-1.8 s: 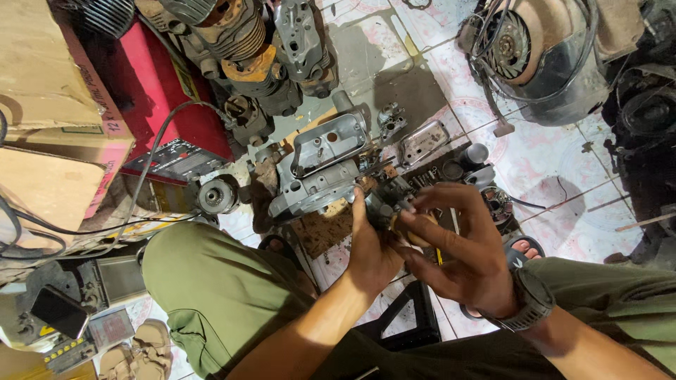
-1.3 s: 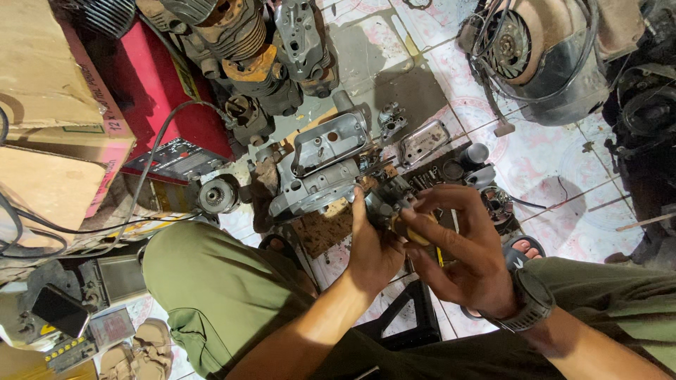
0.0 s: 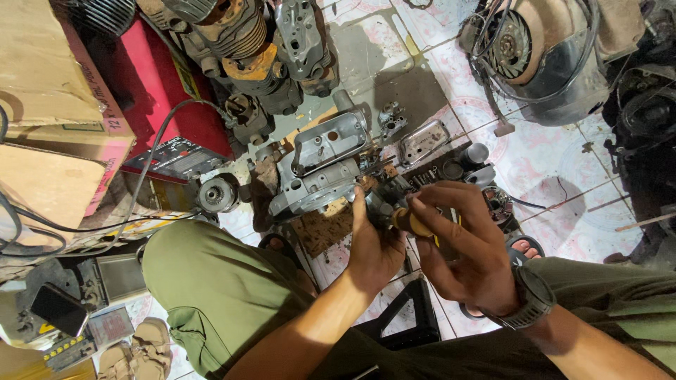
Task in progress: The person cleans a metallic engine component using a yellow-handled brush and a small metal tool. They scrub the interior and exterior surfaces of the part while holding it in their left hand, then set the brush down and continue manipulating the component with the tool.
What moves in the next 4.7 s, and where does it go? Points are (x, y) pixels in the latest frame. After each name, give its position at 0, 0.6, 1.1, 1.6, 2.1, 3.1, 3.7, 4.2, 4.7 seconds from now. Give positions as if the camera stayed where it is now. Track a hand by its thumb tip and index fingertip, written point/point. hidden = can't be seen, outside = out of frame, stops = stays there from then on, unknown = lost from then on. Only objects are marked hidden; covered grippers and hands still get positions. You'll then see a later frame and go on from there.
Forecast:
left hand: (357, 189)/(394, 188) (357, 188)/(408, 192) (359, 188)/(391, 191) (358, 189)/(392, 193) (359, 189)/(392, 195) (358, 189)/(402, 197) (359, 189)/(394, 195) (359, 188)/(399, 191) (359, 188)/(403, 193)
right hand: (426, 240)/(416, 203) (410, 243)/(411, 209) (421, 235)/(411, 208) (414, 249)/(410, 207) (424, 241)/(412, 210) (416, 250)/(405, 215) (424, 247)/(409, 210) (425, 241)/(414, 207) (414, 246)/(407, 216)

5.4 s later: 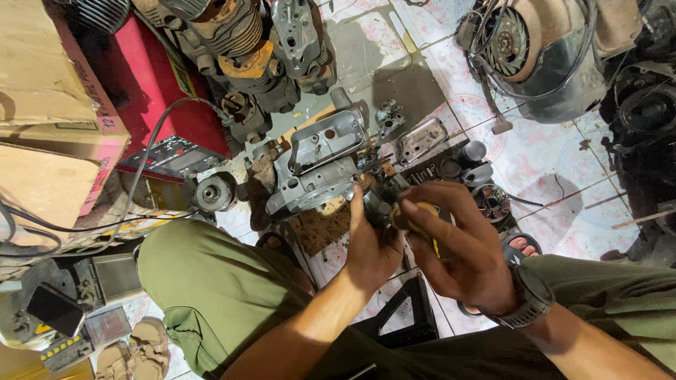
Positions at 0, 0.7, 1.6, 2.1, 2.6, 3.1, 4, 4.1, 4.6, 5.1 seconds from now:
yellow-and-black handled screwdriver: (412, 216) (427, 204) (423, 207) stops
right hand: (415, 235)/(409, 203) (436, 219)/(432, 186) (415, 225)/(421, 189) (419, 222)/(420, 190) (423, 227)/(428, 184) (420, 229)/(419, 194) (428, 221)/(422, 188) (431, 222)/(419, 188) (433, 219)/(423, 187) (431, 225)/(425, 189)

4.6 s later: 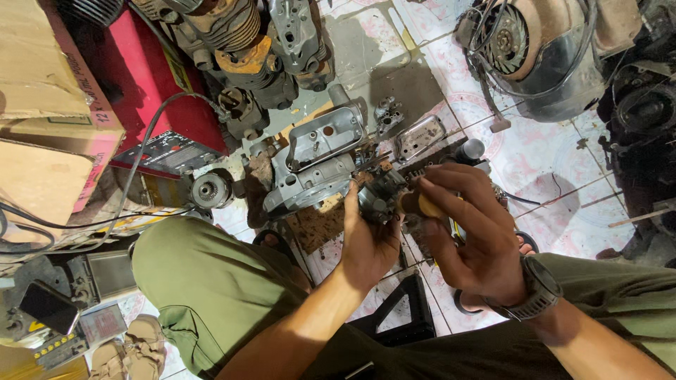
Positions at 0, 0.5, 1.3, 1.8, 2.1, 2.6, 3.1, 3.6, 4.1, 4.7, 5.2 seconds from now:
small grey metal carburetor: (379, 197) (379, 198) (381, 198) (380, 198) (383, 198) (390, 198) (392, 200) (415, 199) (423, 207) (426, 209) (419, 209)
yellow-and-black handled screwdriver: (420, 203) (422, 204) (422, 210) (421, 208) (424, 204) (444, 190) (448, 192) (474, 175) (510, 176) (506, 177) (492, 179)
left hand: (352, 185)/(389, 183) (354, 184)/(392, 184) (356, 185)/(392, 184) (353, 186)/(391, 181) (355, 182)/(394, 175) (362, 175)/(387, 165) (371, 177)/(374, 200) (434, 234)/(403, 166) (424, 222)/(418, 175) (424, 220)/(427, 182) (420, 223)/(418, 185)
right hand: (433, 218)/(424, 185) (432, 223)/(426, 187) (411, 227)/(419, 194) (413, 227)/(416, 192) (422, 223)/(422, 174) (438, 214)/(448, 161) (440, 215)/(457, 164) (463, 194)/(497, 143) (495, 201)/(539, 138) (486, 201)/(531, 141) (474, 203)/(515, 148)

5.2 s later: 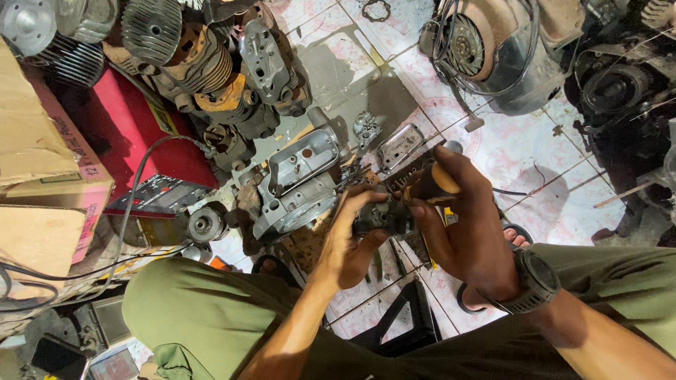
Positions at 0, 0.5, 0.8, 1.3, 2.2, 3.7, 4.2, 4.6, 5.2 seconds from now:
yellow-and-black handled screwdriver: (432, 183) (428, 188) (429, 186) (432, 183) (428, 194) (421, 204) stops
left hand: (386, 230)/(379, 195) (389, 233)/(386, 199) (387, 232)/(384, 199) (386, 232)/(388, 201) stops
right hand: (422, 206)/(445, 153) (415, 204)/(427, 162) (418, 201)/(425, 158) (440, 195)/(431, 155) (429, 207)/(428, 167) (399, 207)/(406, 197) (403, 206)/(411, 196) (408, 214)/(418, 190) (439, 211)/(426, 180)

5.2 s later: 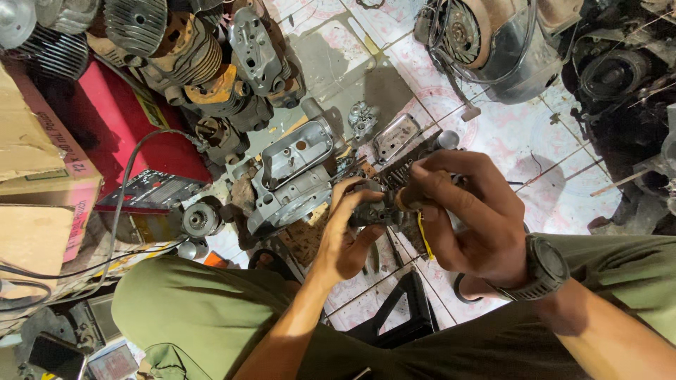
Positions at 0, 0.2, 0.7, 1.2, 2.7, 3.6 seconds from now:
right hand: (433, 204)/(419, 171) (416, 216)/(413, 174) (410, 210)/(411, 176) (414, 216)/(409, 176) (427, 204)/(418, 160) (427, 204)/(412, 164)

